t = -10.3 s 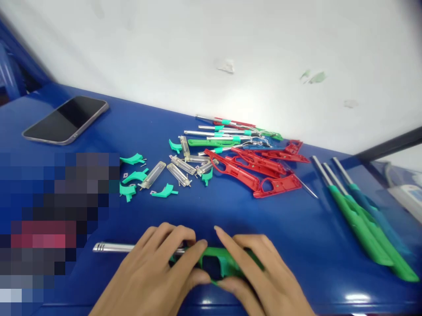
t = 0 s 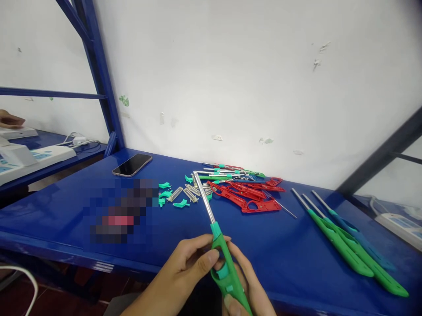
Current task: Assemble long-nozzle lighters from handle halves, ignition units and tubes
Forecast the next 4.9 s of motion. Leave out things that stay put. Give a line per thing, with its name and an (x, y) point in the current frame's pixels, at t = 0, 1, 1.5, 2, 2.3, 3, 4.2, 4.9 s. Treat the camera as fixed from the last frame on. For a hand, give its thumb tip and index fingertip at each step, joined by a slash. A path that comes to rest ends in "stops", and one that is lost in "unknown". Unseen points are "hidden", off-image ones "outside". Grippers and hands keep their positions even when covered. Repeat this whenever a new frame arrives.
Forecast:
green long-nozzle lighter: (221, 246) (220, 246) (253, 237) (246, 240) (246, 240) (246, 240) (224, 231) (222, 233)
small screwdriver with clear purple and red handle: (277, 201) (277, 201) (277, 201) (277, 201) (277, 201) (280, 206) (308, 212) (301, 222)

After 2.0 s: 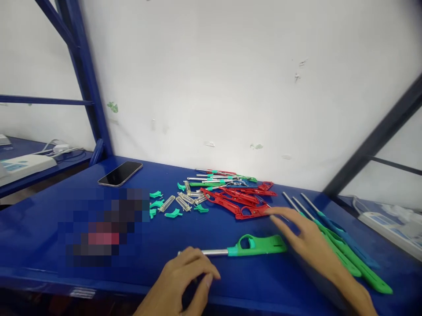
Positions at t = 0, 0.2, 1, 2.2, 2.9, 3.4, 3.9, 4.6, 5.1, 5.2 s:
green long-nozzle lighter: (241, 250) (241, 250) (241, 250) (219, 241) (217, 243) (202, 244) stops
small screwdriver with clear purple and red handle: (270, 207) (270, 207) (273, 211) (299, 218) (293, 227) (280, 226) (293, 226) (293, 231) stops
right hand: (273, 219)/(265, 214) (275, 209)/(271, 207) (289, 221)/(282, 221) (278, 227)/(273, 228) (278, 235)/(284, 215) (269, 239)/(272, 216) (275, 235)/(275, 221) (274, 239)/(287, 211) stops

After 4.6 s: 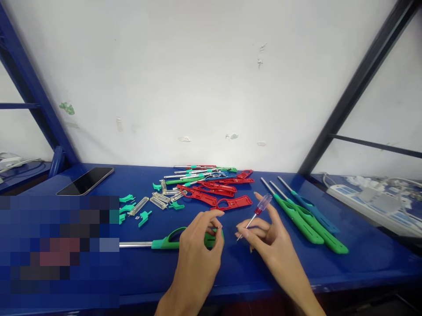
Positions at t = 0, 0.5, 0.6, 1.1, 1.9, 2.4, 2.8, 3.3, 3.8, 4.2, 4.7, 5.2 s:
small screwdriver with clear purple and red handle: (255, 215) (257, 214) (256, 215) (257, 215) (257, 215) (255, 216) (256, 216) (255, 216) (258, 216) (246, 213) (240, 218) (242, 218)
left hand: (215, 228)/(225, 216) (218, 221)/(228, 221) (215, 219)/(226, 218) (217, 227)/(225, 228) (210, 228)/(224, 236) (213, 229)/(226, 237) (219, 235)/(229, 237) (222, 242)/(229, 240) (223, 243)/(229, 241) (221, 237)/(231, 239) (222, 238)/(231, 232) (223, 237)/(232, 232)
right hand: (242, 225)/(258, 196) (244, 224)/(259, 195) (244, 224)/(259, 195) (244, 223)/(258, 196) (245, 224)/(254, 200) (245, 224)/(253, 200) (244, 224)/(254, 199) (244, 224)/(253, 202) (250, 220)/(253, 203) (235, 218)/(239, 200) (231, 223)/(233, 201) (232, 224)/(233, 205)

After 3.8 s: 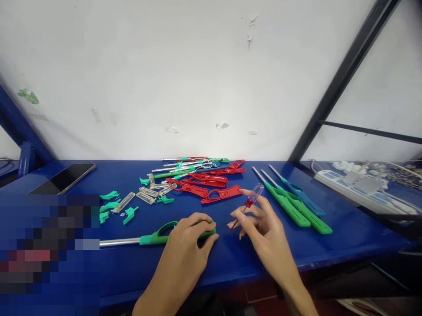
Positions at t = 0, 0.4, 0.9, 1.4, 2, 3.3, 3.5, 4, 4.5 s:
small screwdriver with clear purple and red handle: (247, 205) (234, 204) (228, 209) (230, 209) (226, 211) (224, 207) (223, 208) (215, 204) (215, 207)
left hand: (213, 234)/(219, 231) (211, 229)/(221, 230) (212, 229)/(221, 223) (212, 228)/(222, 223) (212, 229)/(222, 226) (210, 225)/(219, 227) (210, 226)/(219, 229) (209, 225)/(217, 231) (211, 231)/(217, 227)
right hand: (239, 210)/(242, 193) (224, 209)/(227, 191) (220, 214)/(221, 192) (220, 215)/(222, 196) (218, 217)/(219, 210) (216, 214)/(221, 217) (217, 213)/(224, 201) (212, 190)/(202, 193) (204, 200)/(205, 204)

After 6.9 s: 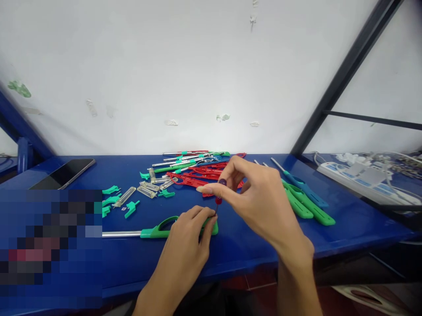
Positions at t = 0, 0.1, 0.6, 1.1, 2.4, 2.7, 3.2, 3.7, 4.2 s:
right hand: (201, 185)/(221, 188) (205, 184)/(212, 181) (206, 185)/(215, 187) (213, 185)/(213, 191) (211, 188)/(219, 186) (208, 185)/(214, 191) (213, 185)/(207, 184) (222, 188)/(205, 189) (215, 187)/(210, 190)

